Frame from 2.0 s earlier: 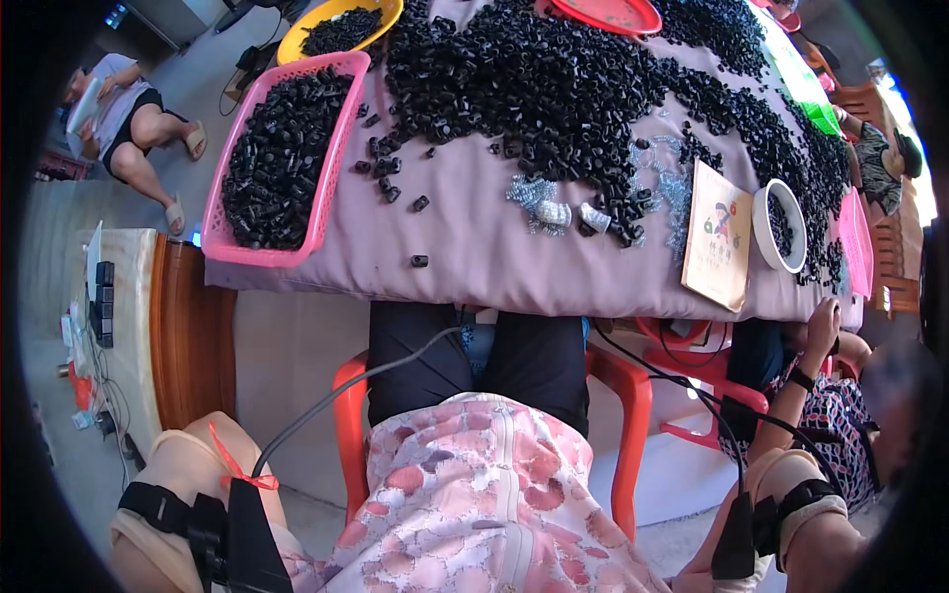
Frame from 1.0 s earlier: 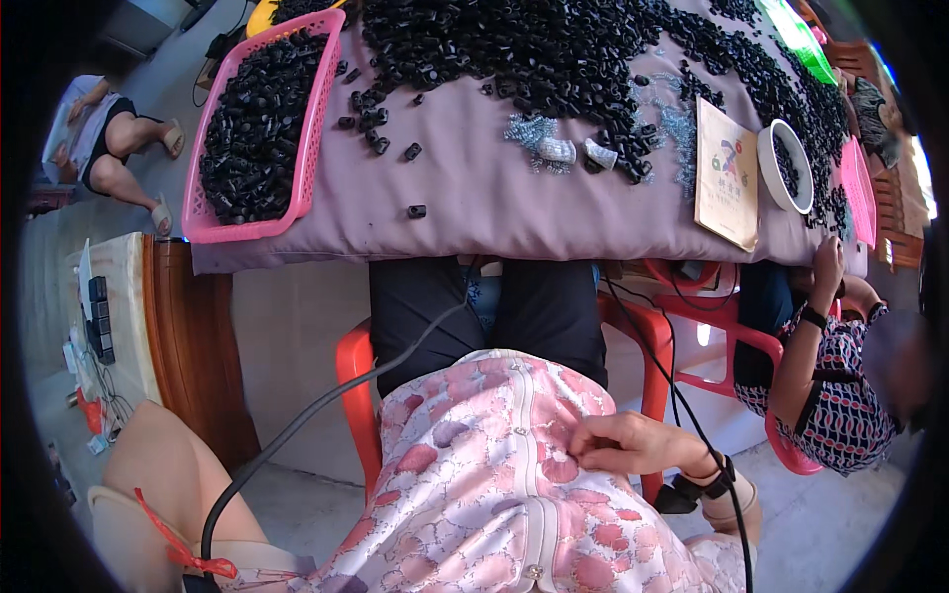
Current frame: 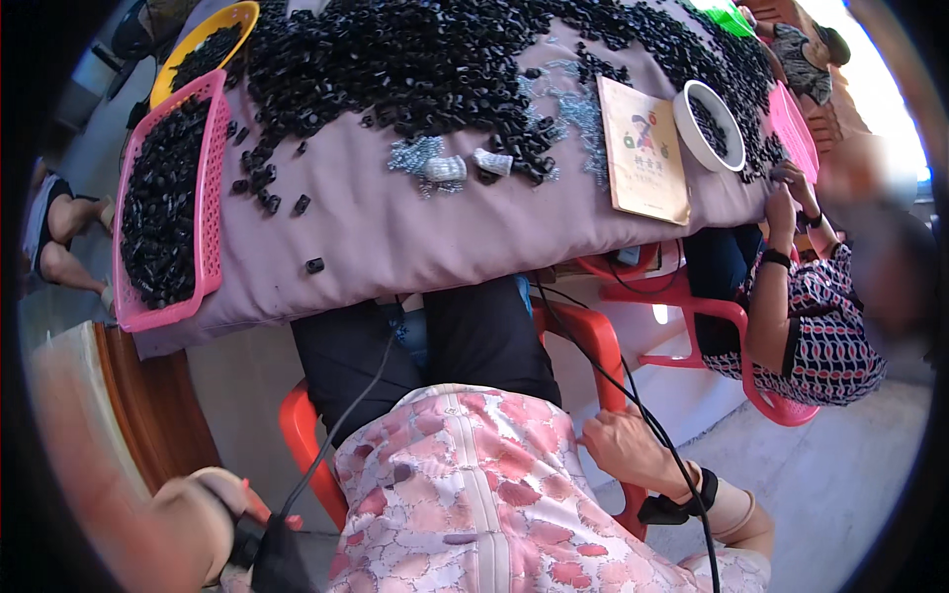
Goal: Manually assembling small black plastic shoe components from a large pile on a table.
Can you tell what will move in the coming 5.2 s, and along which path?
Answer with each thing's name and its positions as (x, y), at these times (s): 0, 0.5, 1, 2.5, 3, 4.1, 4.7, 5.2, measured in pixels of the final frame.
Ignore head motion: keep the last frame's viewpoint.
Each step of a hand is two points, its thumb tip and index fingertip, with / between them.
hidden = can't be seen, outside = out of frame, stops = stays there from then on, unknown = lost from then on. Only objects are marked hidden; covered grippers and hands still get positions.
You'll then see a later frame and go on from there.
black wrist camera with strap: (663, 510) (660, 500) (611, 502) (569, 460) (574, 385) (544, 451) (557, 434) (539, 378)
left hand: (323, 333)/(347, 282) (614, 405)/(647, 393) (611, 357)/(620, 355) (549, 351)/(566, 312) (550, 377)/(557, 361) (562, 307)/(537, 319) (552, 338)/(549, 348) (550, 335)/(567, 313)
right hand: (584, 443)/(593, 435) (582, 458)/(592, 449) (512, 434)/(512, 425) (410, 359)/(414, 348) (493, 196)/(498, 193) (435, 360)/(418, 332) (414, 315)/(415, 305) (465, 192)/(469, 189)

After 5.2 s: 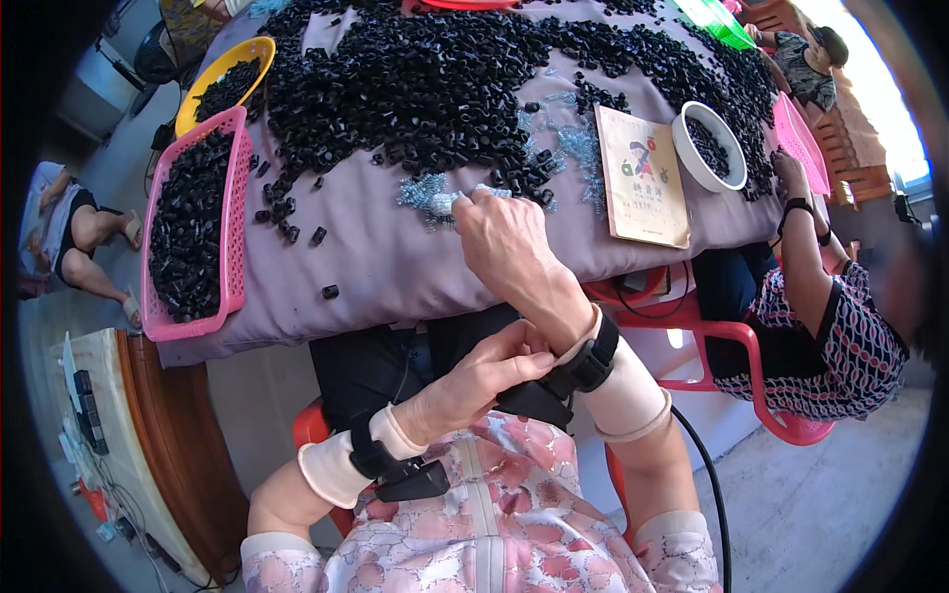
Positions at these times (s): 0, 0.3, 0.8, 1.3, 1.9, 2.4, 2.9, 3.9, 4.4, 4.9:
black wrist camera with strap: (540, 397) (540, 391) (490, 383) (462, 405) (446, 456) (419, 411) (648, 298) (678, 359) (678, 340) (676, 333)
left hand: (547, 355)/(566, 336) (548, 369)/(565, 361) (502, 366)/(513, 353) (470, 401)/(491, 387) (482, 489)/(492, 464) (449, 461)/(464, 424) (672, 310)/(656, 285) (644, 388)/(637, 317) (582, 448)/(604, 434) (552, 458)/(545, 452)
right hand: (471, 225)/(474, 222) (479, 223)/(480, 223) (471, 260)/(461, 253) (485, 381)/(480, 308) (498, 474)/(488, 407) (536, 512)/(510, 487) (641, 477)/(639, 477) (664, 383)/(657, 332) (679, 366)/(681, 323) (685, 358)/(687, 308)

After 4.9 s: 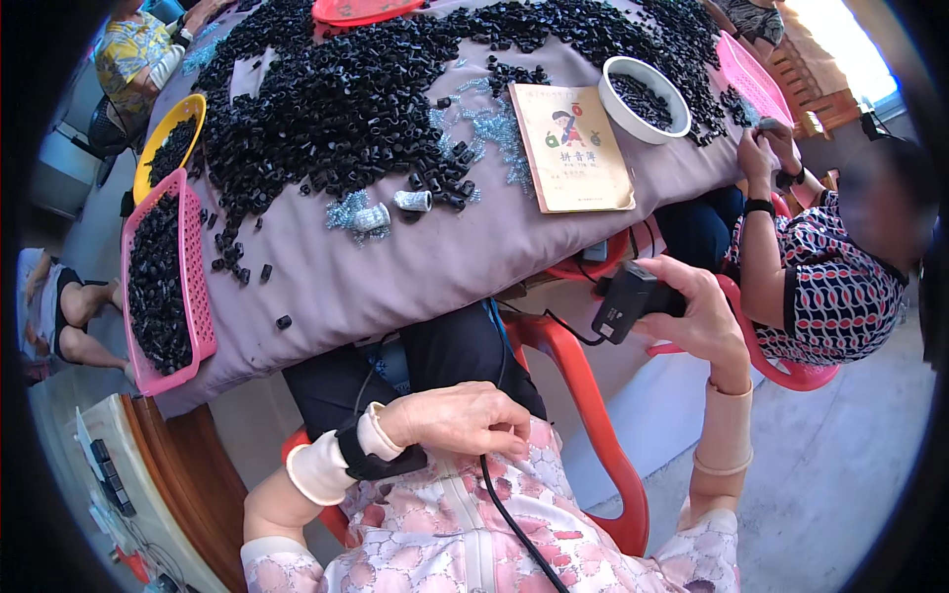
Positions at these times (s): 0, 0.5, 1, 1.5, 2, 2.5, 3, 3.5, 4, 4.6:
black wrist camera with strap: (626, 301) (638, 310) (636, 283) (674, 270) (731, 322) (624, 278) (619, 278) (730, 273) (761, 228) (549, 251)
left hand: (517, 449)/(513, 444) (630, 301)/(625, 251) (658, 266)/(652, 265) (690, 231)/(686, 242) (737, 284)/(725, 297) (623, 236)/(647, 265) (616, 231)/(633, 264) (763, 231)/(753, 276) (776, 215)/(760, 229) (531, 217)/(562, 238)
right hand: (642, 326)/(633, 273) (663, 335)/(646, 268) (688, 303)/(700, 252) (548, 385)/(548, 374) (557, 331)/(554, 312) (543, 536)/(532, 512) (485, 444)/(489, 422) (521, 375)/(521, 333) (471, 407)/(469, 389) (656, 249)/(636, 235)

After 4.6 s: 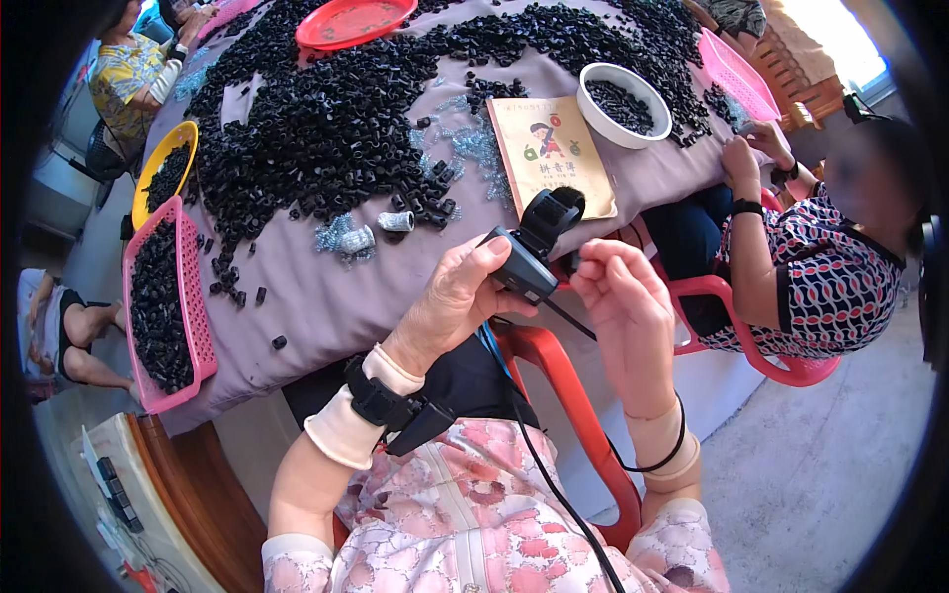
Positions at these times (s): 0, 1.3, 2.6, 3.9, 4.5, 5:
black wrist camera with strap: (520, 267) (604, 329) (520, 323) (507, 314) (579, 347) (561, 390)
left hand: (500, 236)/(534, 253) (579, 282)/(609, 293) (516, 298)/(525, 288) (506, 301)/(507, 305) (578, 338)/(557, 335) (562, 396)/(565, 365)
right hand: (628, 259)/(607, 246) (586, 251)/(577, 237) (550, 262)/(526, 258) (453, 230)/(507, 146) (499, 213)/(492, 199) (424, 199)/(426, 178)

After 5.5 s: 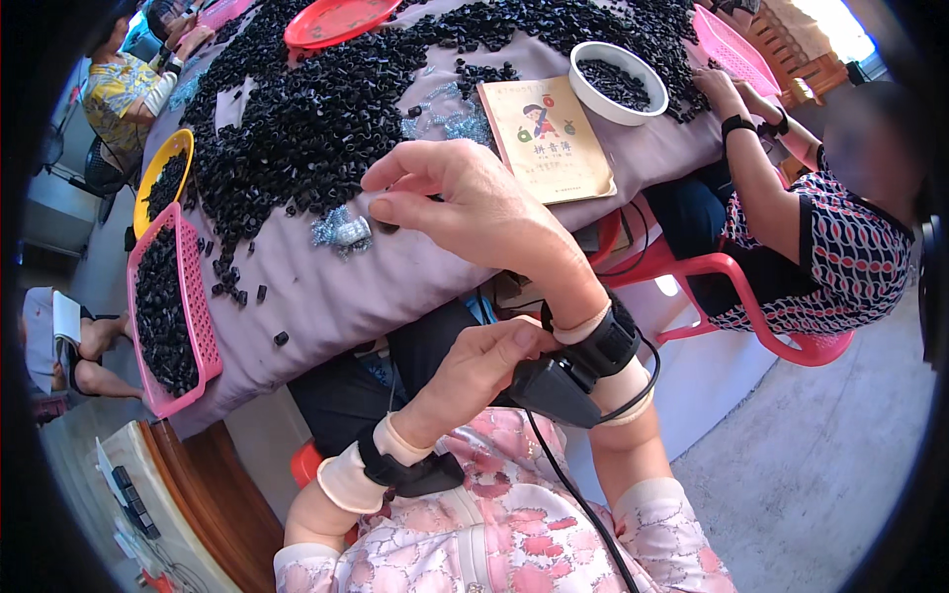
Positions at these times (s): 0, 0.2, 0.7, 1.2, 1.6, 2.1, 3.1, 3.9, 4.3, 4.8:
black wrist camera with strap: (553, 393) (552, 401) (531, 437) (523, 479) (520, 490) (570, 351) (532, 390) (539, 364) (523, 341) (505, 347)
left hand: (528, 332)/(552, 343) (543, 347)/(556, 345) (530, 375)/(548, 371) (551, 363)/(557, 371) (572, 389)/(567, 403) (518, 329)/(529, 331) (553, 319)/(572, 299) (532, 410)/(548, 293) (510, 304)/(557, 299) (547, 374)/(544, 319)
right hand: (378, 208)/(380, 190) (372, 214)/(372, 196) (338, 300)/(335, 272) (289, 476)/(289, 464) (286, 512)/(287, 507) (431, 103)/(416, 109) (405, 115)/(396, 114) (466, 111)/(452, 109) (431, 144)/(433, 146) (423, 174)/(426, 172)

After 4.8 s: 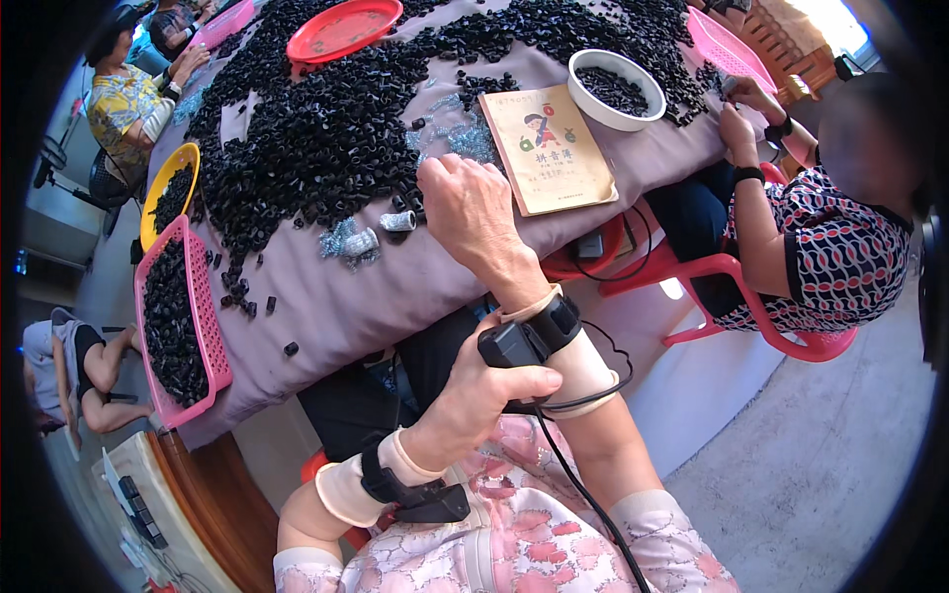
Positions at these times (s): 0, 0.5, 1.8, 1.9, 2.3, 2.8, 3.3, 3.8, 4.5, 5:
black wrist camera with strap: (513, 353) (508, 364) (522, 479) (521, 487) (536, 495) (531, 497) (550, 369) (514, 293) (589, 300) (618, 367)
left hand: (555, 378)/(551, 325) (537, 404)/(553, 326) (547, 355)/(580, 352) (548, 364)/(579, 363) (549, 391)/(564, 377) (542, 359)/(575, 399) (473, 276)/(530, 275) (529, 281)/(543, 278) (370, 281)/(385, 277) (281, 332)/(290, 328)
right hand: (429, 185)/(432, 183) (422, 147)/(409, 145) (344, 202)/(300, 220) (319, 230)/(280, 257) (327, 255)/(291, 287) (334, 241)/(300, 273) (468, 104)/(450, 105) (440, 115)/(444, 112) (476, 110)/(482, 112) (520, 226)/(514, 232)

